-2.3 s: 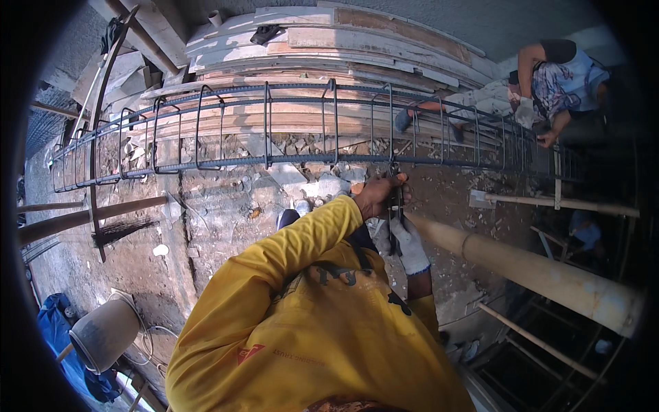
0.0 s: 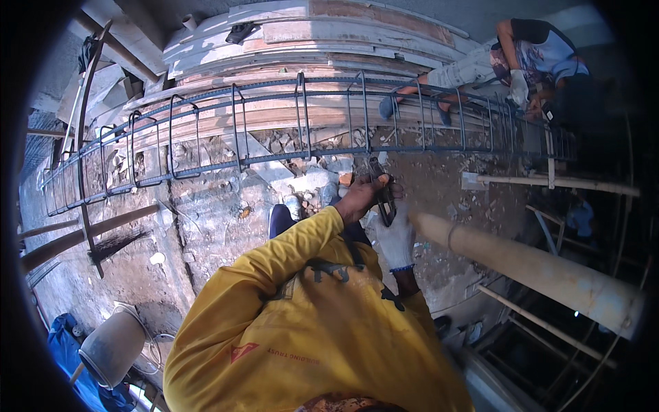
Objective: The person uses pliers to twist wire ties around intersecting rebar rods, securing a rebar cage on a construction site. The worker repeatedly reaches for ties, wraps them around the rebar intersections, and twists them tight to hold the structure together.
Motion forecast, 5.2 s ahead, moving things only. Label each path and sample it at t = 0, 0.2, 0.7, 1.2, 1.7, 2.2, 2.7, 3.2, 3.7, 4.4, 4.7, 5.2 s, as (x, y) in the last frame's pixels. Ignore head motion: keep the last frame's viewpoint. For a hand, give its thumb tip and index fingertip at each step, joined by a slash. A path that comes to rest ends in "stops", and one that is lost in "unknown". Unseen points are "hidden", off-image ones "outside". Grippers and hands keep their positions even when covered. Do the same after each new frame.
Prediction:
dark steel pliers: (382, 190) (381, 188) (360, 187) (374, 186) (188, 196) (266, 214) (293, 221) (440, 168) (440, 129) (403, 138) (404, 140) (397, 150)
left hand: (387, 177)/(392, 180) (386, 173)/(390, 176) (365, 174)/(371, 175) (363, 190)/(367, 183) (173, 208)/(173, 203) (142, 154)/(135, 127) (49, 199)/(48, 198) (240, 219)/(244, 214) (285, 199)/(286, 201) (308, 136)/(297, 145) stops
right hand: (378, 218)/(394, 204) (378, 212)/(393, 196) (360, 212)/(372, 201) (360, 201)/(362, 194) (194, 211)/(185, 199) (262, 221)/(256, 211) (307, 229)/(298, 213) (448, 163)/(445, 156) (431, 128)/(432, 121) (395, 136)/(401, 134) (399, 138)/(404, 135) (363, 151)/(368, 141)

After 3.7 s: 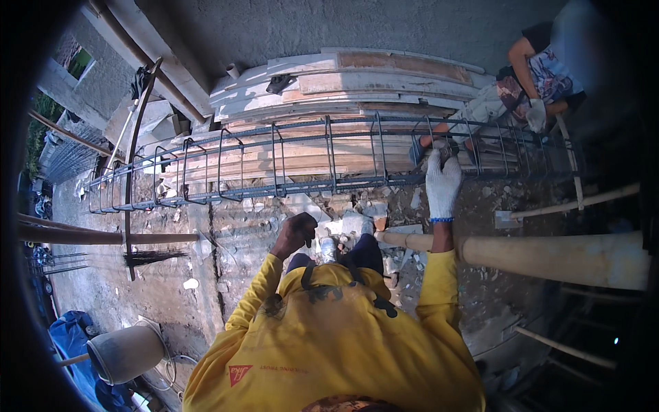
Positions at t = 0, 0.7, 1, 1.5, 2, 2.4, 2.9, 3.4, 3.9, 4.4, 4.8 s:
dark steel pliers: (445, 152) (419, 170) (419, 171) (414, 179) (408, 188) stops
thin wire tie: hidden hidden hidden hidden (315, 205) (320, 176) (325, 183) (329, 184) (329, 183) (328, 185) (337, 189)
left hand: (314, 224)/(316, 227) (335, 171)/(327, 180) (337, 169)/(327, 180) (337, 170)/(326, 178) (299, 217)/(302, 212) (319, 191)/(321, 189) (324, 190)/(327, 188) (337, 189)/(332, 186) (334, 187)/(332, 188) stops
right hand: (437, 153)/(438, 148) (411, 169)/(417, 166) (414, 169)/(419, 167) (380, 179)/(384, 170) (333, 181)/(337, 176) (330, 181)/(327, 170) (329, 179)/(326, 172) (330, 180)/(329, 172) (324, 167)/(325, 170) (332, 181)/(330, 185) (354, 191)/(353, 188)

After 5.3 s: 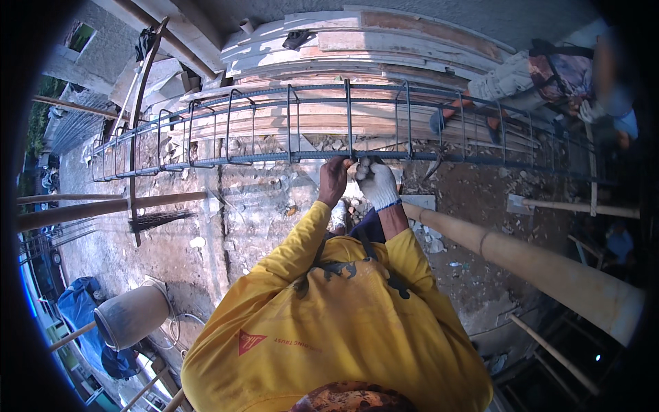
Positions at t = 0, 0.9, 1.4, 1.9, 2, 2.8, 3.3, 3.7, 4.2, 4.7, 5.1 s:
thin wire tie: (354, 161) (350, 154) (354, 157) (353, 151) (353, 150) (347, 157) (348, 152) (349, 136) (347, 142) (350, 147) (350, 151)
left hand: (350, 159)/(350, 160) (351, 157)/(349, 160) (351, 155)/(350, 160) (352, 155)/(352, 158) (352, 154)/(352, 156) (342, 168)/(340, 153) (357, 147)/(362, 139) (344, 106)/(341, 105) (352, 135)/(351, 135) stops
right hand: (367, 160)/(367, 156) (349, 135)/(347, 130) (361, 156)/(359, 148) (354, 134)/(361, 132) (354, 141)/(358, 139) (354, 160)/(354, 162) (337, 161)/(344, 165) (352, 148)/(340, 155) (348, 158)/(354, 154) (363, 175)/(370, 159) (437, 169)/(450, 162)

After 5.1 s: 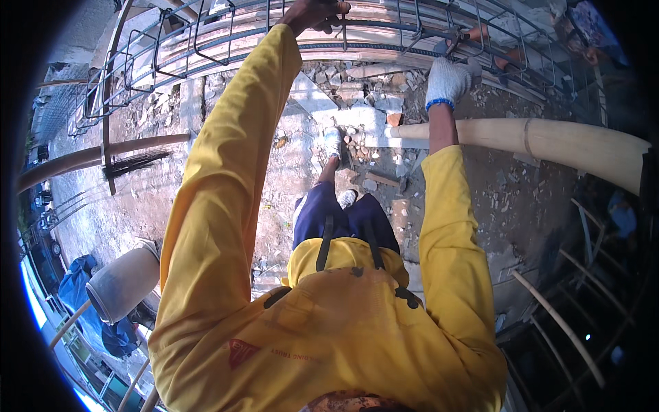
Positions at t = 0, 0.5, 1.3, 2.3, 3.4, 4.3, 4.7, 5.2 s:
dark steel pliers: (451, 49) (424, 66) (354, 112) (346, 65) (326, 121) (377, 201) (349, 116) (395, 30)
left hand: (348, 8)/(344, 13) (330, 13)/(333, 12) (332, 3)/(334, 5) (314, 15)/(329, 14) (331, 14)/(335, 16) (339, 16)/(338, 25) (354, 15)/(333, 29) (356, 19)/(341, 29)
right hand: (454, 56)/(469, 51) (435, 48)/(441, 48) (348, 114)/(346, 115) (336, 80)/(339, 71) (327, 141)/(330, 133) (363, 218)/(371, 209) (332, 138)/(339, 132) (393, 60)/(398, 38)

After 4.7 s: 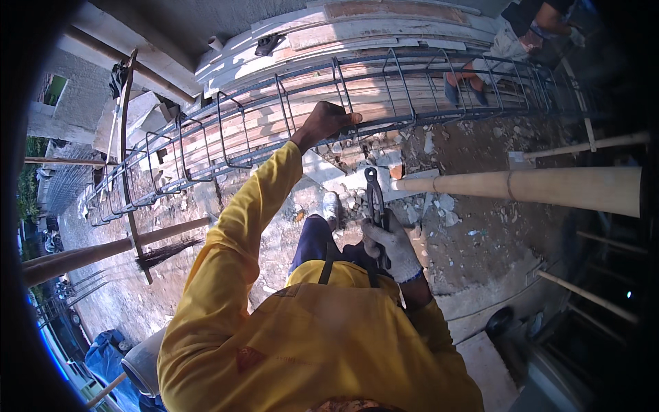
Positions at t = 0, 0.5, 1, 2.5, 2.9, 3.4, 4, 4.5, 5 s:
dark steel pliers: (376, 209) (399, 134) (341, 80) (371, 153) (368, 152) (366, 151) (364, 160) (356, 168) (358, 169)
thin wire tie: (355, 129) (358, 126) (357, 124) (356, 133) (352, 130) (355, 132) (357, 130) (363, 141) (363, 140)
left hand: (359, 117)/(344, 130) (361, 119)/(349, 128) (362, 120)/(348, 128) (343, 137)/(353, 134) (347, 132)/(355, 131) (348, 132)/(355, 132) (351, 125)/(354, 130) (362, 113)/(350, 135) (361, 108)/(349, 132)
right hand: (368, 230)/(371, 224) (403, 164)/(403, 143) (363, 92)/(350, 80) (393, 186)/(390, 168) (364, 160)/(370, 157) (383, 179)/(388, 155) (354, 176)/(366, 170) (340, 178)/(342, 184) (345, 183)/(357, 180)

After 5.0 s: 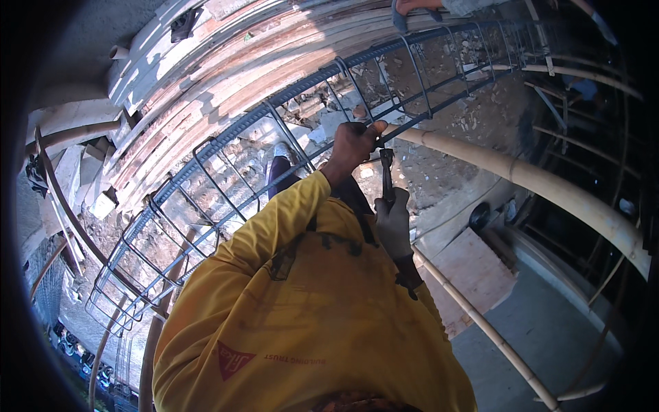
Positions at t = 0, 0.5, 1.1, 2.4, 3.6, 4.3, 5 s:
dark steel pliers: (387, 180) (393, 170) (408, 163) (414, 179) (391, 168) (408, 175) (394, 162)
left hand: (384, 122)/(371, 146) (382, 123)/(371, 145) (420, 180)/(432, 132) (424, 194)/(422, 191) (396, 191)/(396, 188) (414, 181)/(413, 178) (414, 193)/(413, 183)
right hand: (381, 199)/(388, 191) (403, 199)/(404, 177) (432, 183)/(432, 174) (417, 213)/(422, 202) (382, 192)/(395, 184) (414, 205)/(419, 189) (399, 201)/(409, 184)

